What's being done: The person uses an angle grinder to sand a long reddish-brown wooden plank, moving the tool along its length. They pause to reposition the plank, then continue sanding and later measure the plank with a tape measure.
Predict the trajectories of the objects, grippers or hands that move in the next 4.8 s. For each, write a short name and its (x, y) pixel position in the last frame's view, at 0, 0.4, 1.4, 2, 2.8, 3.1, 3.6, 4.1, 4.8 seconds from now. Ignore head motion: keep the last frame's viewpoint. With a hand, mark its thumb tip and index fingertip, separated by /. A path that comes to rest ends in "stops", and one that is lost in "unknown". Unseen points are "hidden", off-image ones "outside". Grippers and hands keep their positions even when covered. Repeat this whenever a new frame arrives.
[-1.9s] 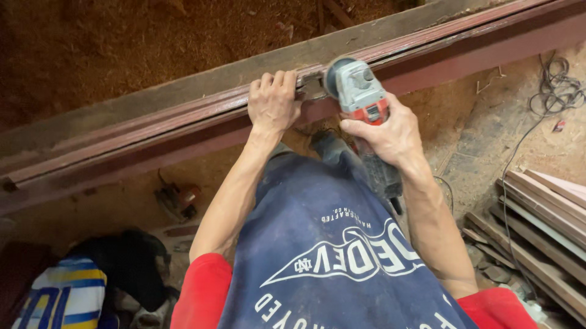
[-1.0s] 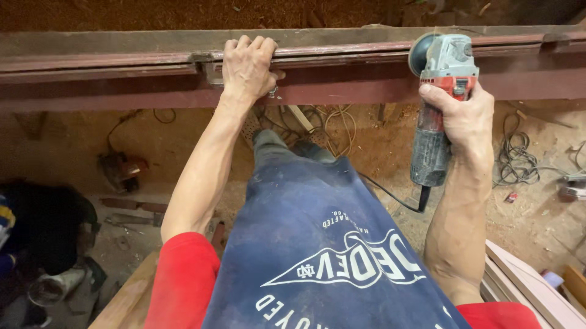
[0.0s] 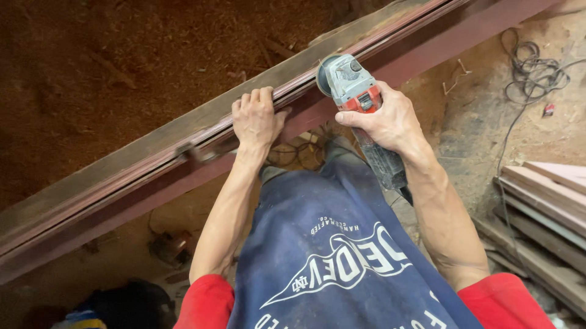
grey and red angle grinder: (364, 110) (474, 57) (346, 110) (479, 50) (381, 91) (395, 84) (513, 32) (436, 70) (538, 36)
narrow notched reddish-brown plank: (190, 149) (194, 149) (190, 148) (196, 145) (193, 147) (192, 145) (203, 139) stops
left hand: (287, 111)/(270, 94) (311, 96)/(294, 78) (292, 107)/(278, 87) (344, 79)/(330, 57) (313, 93)/(300, 72) (321, 90)/(307, 68) (368, 62)/(355, 39) (358, 67)/(358, 38) (391, 53)/(380, 27)
right hand: (342, 119)/(362, 93) (453, 58)/(461, 45) (326, 124)/(344, 92) (456, 54)/(466, 36) (362, 107)/(375, 69) (377, 98)/(390, 65) (491, 33)/(498, 19) (424, 83)/(434, 45) (522, 30)/(527, 20)

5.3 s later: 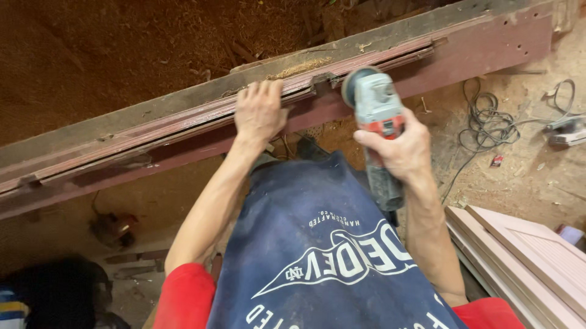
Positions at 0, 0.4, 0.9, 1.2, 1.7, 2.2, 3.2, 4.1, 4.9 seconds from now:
grey and red angle grinder: (380, 130) (380, 122) (412, 109) (361, 117) (444, 101) (366, 115) (386, 112) (367, 77) (329, 130)
narrow notched reddish-brown plank: (37, 180) (40, 174) (39, 171) (37, 170) (42, 170) (46, 170) (42, 169) (42, 177) (51, 167)
left hand: (286, 109)/(276, 86) (301, 103)/(297, 80) (300, 104)/(299, 81) (302, 100)/(300, 80) (302, 100)/(299, 78) (300, 100)/(298, 79) (300, 104)/(299, 82) (248, 110)/(218, 101) (218, 127)/(191, 110)
right hand: (361, 135)/(384, 110) (361, 125)/(384, 101) (393, 104)/(411, 92) (340, 126)/(364, 95) (427, 95)/(443, 83) (348, 126)/(373, 92) (363, 119)/(384, 87) (396, 64)/(375, 58) (340, 123)/(326, 109)

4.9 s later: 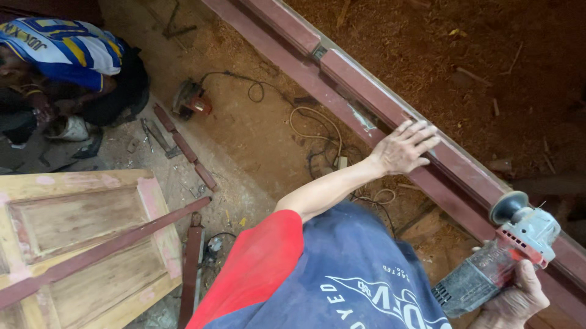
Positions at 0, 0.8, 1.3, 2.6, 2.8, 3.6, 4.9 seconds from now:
grey and red angle grinder: (499, 259) (453, 186) (577, 251) (534, 245) (535, 249) (530, 245) (524, 252)
narrow notched reddish-brown plank: (322, 55) (324, 55) (324, 55) (320, 12) (322, 13) (318, 8) (308, 26)
left hand: (428, 163)/(437, 138) (367, 175)/(368, 168) (445, 192)/(455, 180) (457, 134)/(478, 97) (457, 136)/(479, 99) (460, 133)/(483, 90) (454, 171)/(480, 128)
right hand: (527, 268)/(511, 245) (464, 200)/(453, 175) (561, 260)/(547, 217) (485, 232)/(518, 216) (485, 235)/(518, 219) (474, 229)/(532, 222) (477, 161)/(470, 156)

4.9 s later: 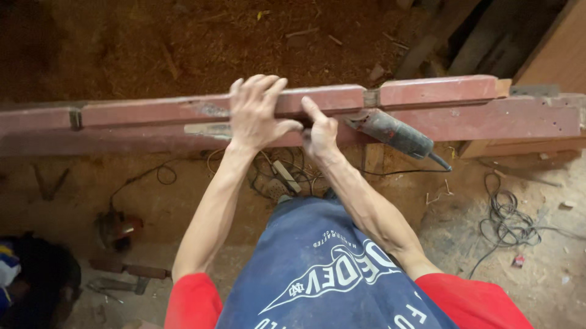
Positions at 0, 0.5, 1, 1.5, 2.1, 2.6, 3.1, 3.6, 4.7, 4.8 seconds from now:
narrow notched reddish-brown plank: (82, 116) (58, 136) (140, 224) (126, 244) outside outside outside outside outside outside
left hand: (298, 118)/(276, 78) (166, 108)/(171, 105) (217, 120)/(226, 115) (129, 250)/(140, 233) outside outside outside outside outside (124, 321)/(119, 318)
right hand: (307, 98)/(303, 97) (316, 112)/(312, 106) (308, 81)/(296, 76) (63, 268)/(59, 254) outside outside outside outside (135, 279)/(143, 260) (150, 256)/(161, 242)

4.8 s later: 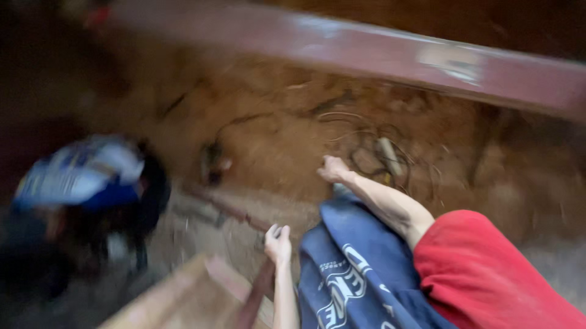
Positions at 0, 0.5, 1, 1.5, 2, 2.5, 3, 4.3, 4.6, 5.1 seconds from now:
grey and red angle grinder: outside outside outside outside outside (446, 199) (423, 186) hidden hidden (416, 171)
wide reddish-brown plank with a worn patch: (449, 64) (449, 64) (449, 64) (449, 64) (449, 64) (449, 64) (449, 64) (449, 64) (449, 64) outside
left hand: (286, 223)/(274, 221) (359, 125)/(351, 116) (440, 118)/(443, 109) (529, 103)/(542, 75) (509, 104)/(537, 70) (489, 171)/(501, 170) (426, 187)/(426, 183) (404, 96)/(398, 87) (387, 90)/(404, 55) (402, 84)/(440, 59)
right hand: (317, 171)/(323, 163) (389, 120)/(395, 119) (481, 135)/(484, 139) outside (561, 127)/(584, 134) (436, 189)/(432, 194) (414, 179)/(420, 191) (423, 106)/(423, 101) (420, 99)/(422, 101) (421, 91)/(416, 95)

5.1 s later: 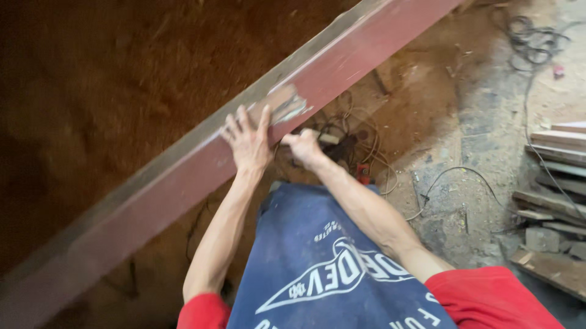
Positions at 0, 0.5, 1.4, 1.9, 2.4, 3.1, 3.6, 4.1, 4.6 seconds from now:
wide reddish-brown plank with a worn patch: (282, 110) (280, 105) (276, 108) (283, 113) (300, 93) (311, 87) (290, 73) stops
left hand: (261, 147)/(265, 107) (259, 157)/(259, 103) (262, 155)/(260, 110) (270, 148)/(272, 112) (268, 161)/(260, 112) (266, 152)/(260, 106) (281, 150)/(271, 120) (248, 204)/(238, 198) (83, 302)/(75, 303)
right hand: (280, 136)/(280, 139) (300, 105)/(314, 97) (304, 106)/(306, 122) (309, 122)/(308, 126) (306, 103)/(296, 101) (300, 101)/(302, 115) (293, 119)/(301, 130) (277, 192)/(276, 190) (150, 272)/(155, 267)

